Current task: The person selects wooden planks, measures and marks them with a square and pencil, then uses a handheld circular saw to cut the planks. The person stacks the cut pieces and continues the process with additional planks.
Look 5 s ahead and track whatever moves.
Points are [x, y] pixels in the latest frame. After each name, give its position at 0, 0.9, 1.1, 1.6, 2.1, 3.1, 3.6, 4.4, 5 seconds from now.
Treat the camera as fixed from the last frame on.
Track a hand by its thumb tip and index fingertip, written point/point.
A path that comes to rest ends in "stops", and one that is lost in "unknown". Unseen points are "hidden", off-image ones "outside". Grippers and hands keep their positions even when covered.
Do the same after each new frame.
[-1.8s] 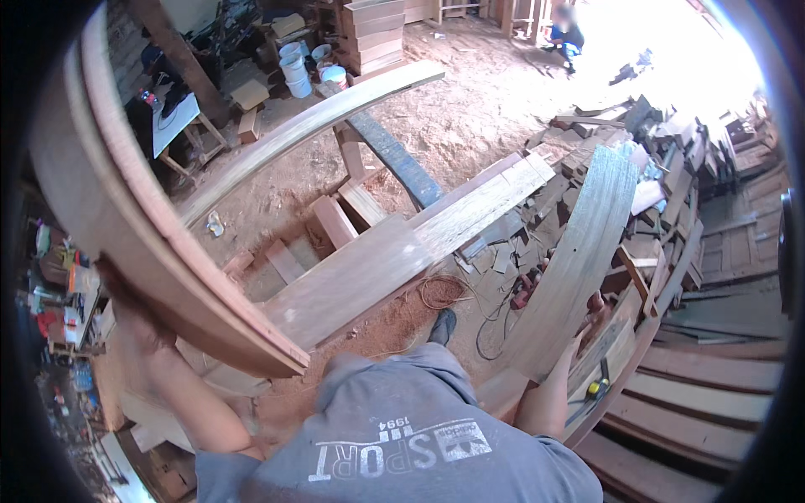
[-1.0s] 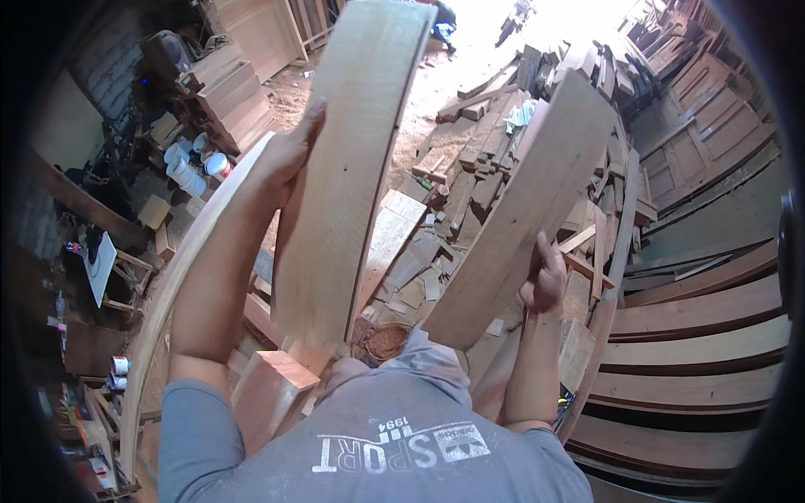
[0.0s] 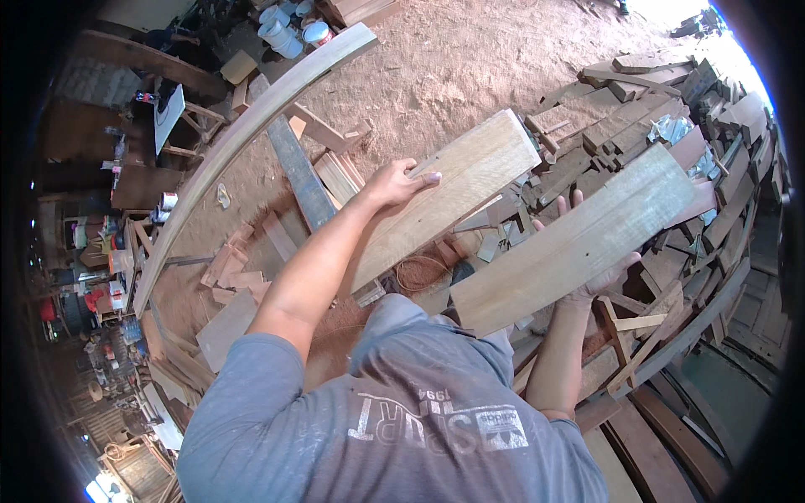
bundle of wooden planks: [438, 199] [420, 189] [420, 178] [422, 175] [420, 200] [429, 197] [406, 202] [394, 219] [399, 223]
single wooden plank: [572, 245] [459, 215] [427, 208] [434, 205] [427, 217] [436, 217] [413, 221] [406, 236] [410, 238]
left hand: [441, 178]/[418, 170] [415, 161]/[405, 176] [415, 196]/[401, 172] [415, 222]/[393, 180] [403, 237]/[392, 205] [401, 238]/[380, 211] [404, 235]/[383, 205] [395, 249]/[365, 227] [394, 253]/[363, 233]
right hand: [636, 255]/[604, 197] [484, 211]/[473, 209] [430, 207]/[427, 225] [547, 163]/[545, 162] [548, 154]/[517, 139] [546, 135]/[498, 131] [544, 138]/[495, 139] [547, 140]/[523, 143] [548, 141]/[517, 147]

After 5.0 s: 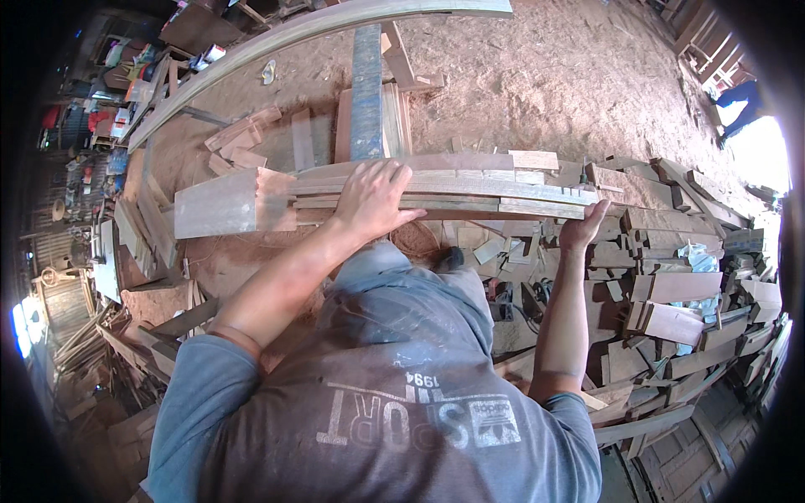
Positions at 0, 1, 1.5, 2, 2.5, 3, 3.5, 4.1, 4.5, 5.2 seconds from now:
bundle of wooden planks: [440, 186] [448, 224] [441, 221] [443, 219] [446, 190] [444, 177] [453, 219] [451, 216] [452, 215] [461, 214]
single wooden plank: [443, 206] [451, 242] [445, 237] [446, 235] [447, 207] [444, 201] [463, 184] stops
left hand: [421, 212]/[404, 176] [386, 235]/[392, 191] [389, 235]/[392, 191] [393, 227]/[390, 193] [405, 215]/[391, 182] [406, 209]/[388, 170] [416, 194]/[414, 146] [422, 187]/[419, 162] [424, 187]/[418, 161] [424, 175]/[423, 142]
right hand: [610, 201]/[580, 187] [625, 228]/[584, 189] [620, 249]/[574, 203] [606, 256]/[577, 207] [611, 230]/[581, 188] [598, 219]/[573, 181] [605, 155]/[597, 177] [588, 157]/[588, 179] [588, 155]/[585, 176] [619, 198]/[595, 204]

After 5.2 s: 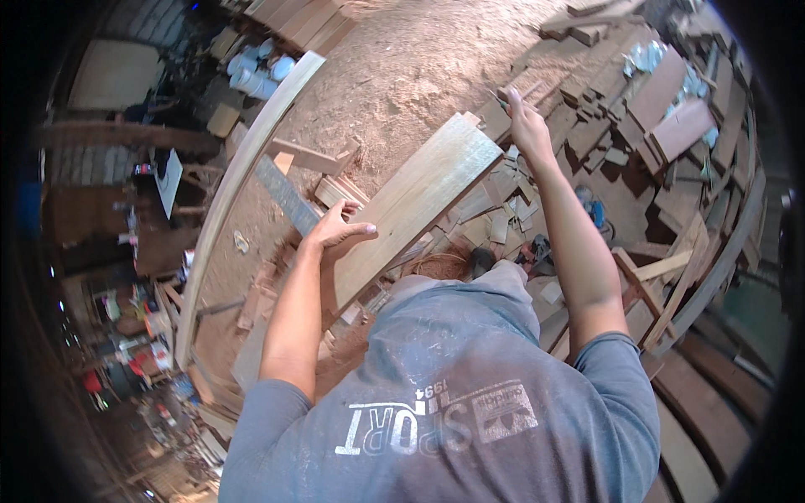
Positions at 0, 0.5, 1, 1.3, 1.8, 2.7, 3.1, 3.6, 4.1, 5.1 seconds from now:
bundle of wooden planks: [428, 226] [413, 235] [412, 232] [409, 234] [412, 233] [416, 225] [425, 228] [423, 229] stops
left hand: [373, 226]/[357, 204] [434, 146]/[424, 146] [431, 146]/[423, 147] [426, 144]/[417, 143] [425, 146]/[417, 144] [417, 168]/[398, 144] [353, 299]/[330, 235] [352, 303]/[333, 249] [351, 301]/[333, 249] [346, 309]/[322, 257]
right hand: [510, 93]/[509, 117] [468, 189]/[483, 176] [463, 191]/[481, 175] [462, 195]/[481, 176] [460, 193]/[479, 174] [490, 187]/[502, 169] [504, 171]/[499, 122] [500, 174]/[498, 126] [499, 174]/[500, 124] [501, 161]/[503, 139]

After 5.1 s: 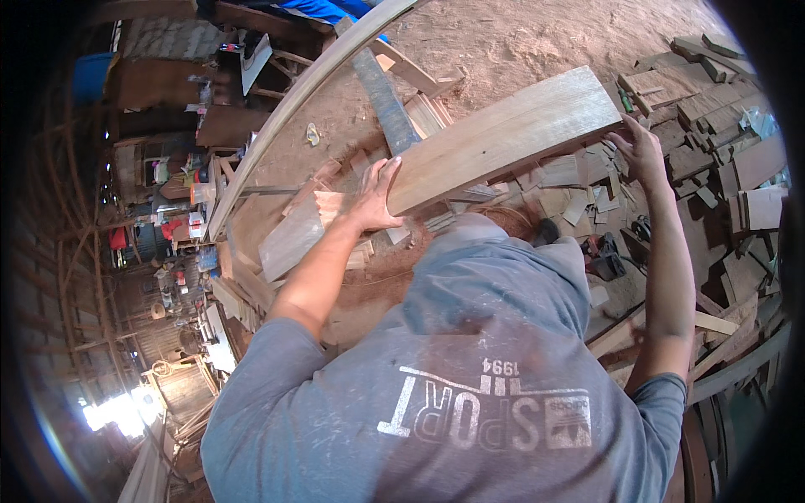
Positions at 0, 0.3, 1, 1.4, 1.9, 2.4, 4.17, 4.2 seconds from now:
bundle of wooden planks: [506, 171] [510, 168] [509, 167] [510, 167] [513, 166] [512, 168] [528, 162] [529, 162]
single wooden plank: [499, 140] [503, 138] [504, 137] [505, 137] [506, 136] [503, 137] [513, 131] [514, 131]
left hand: [403, 220]/[398, 158] [401, 220]/[397, 159] [400, 220]/[396, 159] [405, 215]/[400, 156] [406, 215]/[402, 157] [405, 214]/[404, 156] [477, 185]/[476, 125] [478, 184]/[476, 124]

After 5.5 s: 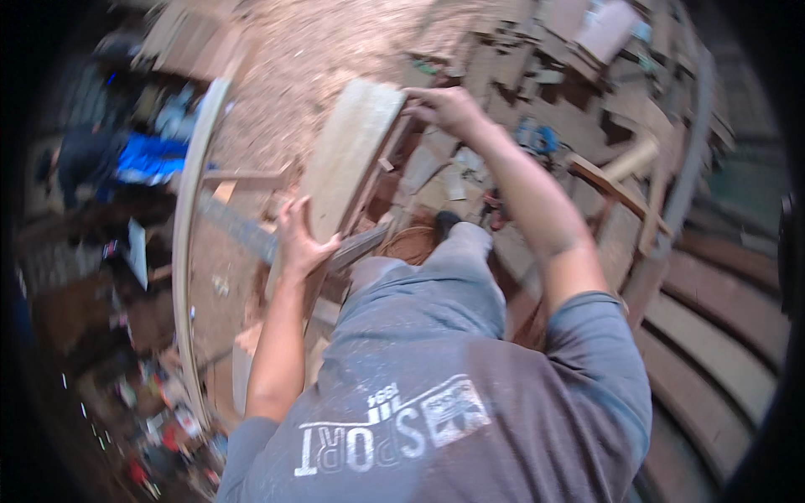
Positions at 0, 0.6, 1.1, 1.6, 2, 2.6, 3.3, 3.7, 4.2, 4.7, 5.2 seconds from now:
bundle of wooden planks: [365, 189] [349, 208] [356, 204] [354, 203] [360, 185] [364, 178] [307, 221] stops
single wooden plank: [337, 176] [332, 186] [334, 182] [330, 177] [344, 180] [349, 174] [304, 211] stops
braced wooden square: [623, 186] [623, 186] [630, 180] [627, 170] [562, 150] [524, 165] [422, 154] [341, 154] [326, 166] [319, 192] [309, 298]
left hand: [337, 237]/[307, 197] [340, 198]/[310, 182] [342, 180]/[316, 165] [374, 175]/[329, 134] [391, 140]/[361, 82] [388, 141]/[361, 79] [334, 135]/[302, 117] [328, 183]/[300, 171] [329, 186]/[300, 177] [307, 202]/[287, 194] [270, 222]/[262, 216]
right hand: [408, 111]/[406, 93] [574, 265]/[572, 260] [641, 232]/[660, 223] [644, 226]/[660, 225] [605, 217]/[622, 198] [573, 230]/[587, 200] [516, 193]/[516, 154] [430, 183]/[422, 144] [410, 187]/[403, 155] [478, 178]/[478, 182] [475, 201]/[480, 199]

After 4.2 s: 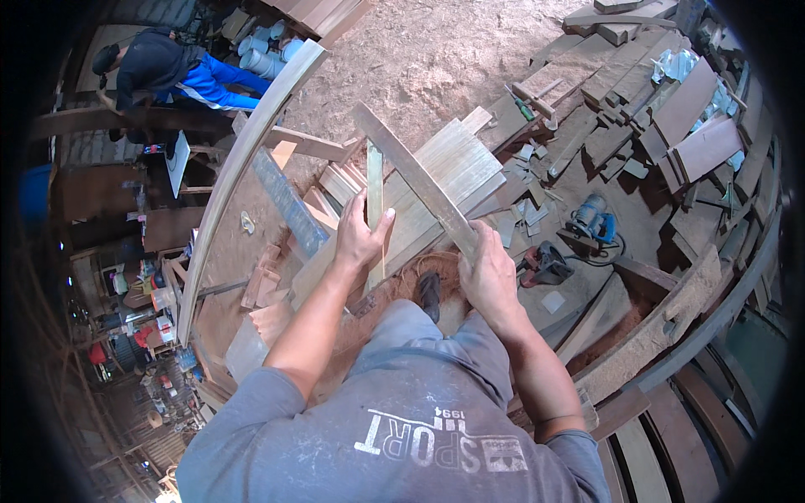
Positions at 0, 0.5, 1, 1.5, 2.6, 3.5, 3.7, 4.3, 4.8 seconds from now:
braced wooden square: [396, 195] [390, 205] [350, 307] [392, 213] [415, 184] [403, 176] [403, 177] [399, 174] [395, 171]
red circular saw: [543, 265] [543, 265] [545, 268] [541, 299] [585, 290] [530, 236] [528, 235] [518, 226] [503, 211]
left hand: [391, 213]/[366, 188] [365, 218]/[348, 199] [322, 226]/[316, 211] [359, 208]/[360, 196] [401, 200]/[386, 194] stops
right hand: [468, 256]/[474, 223] [531, 244]/[529, 246] [518, 252]/[523, 252] [536, 295]/[548, 282] [590, 318]/[592, 305] [517, 257]/[528, 248] [512, 258]/[524, 249] [499, 247]/[513, 239] [486, 226]/[496, 213]

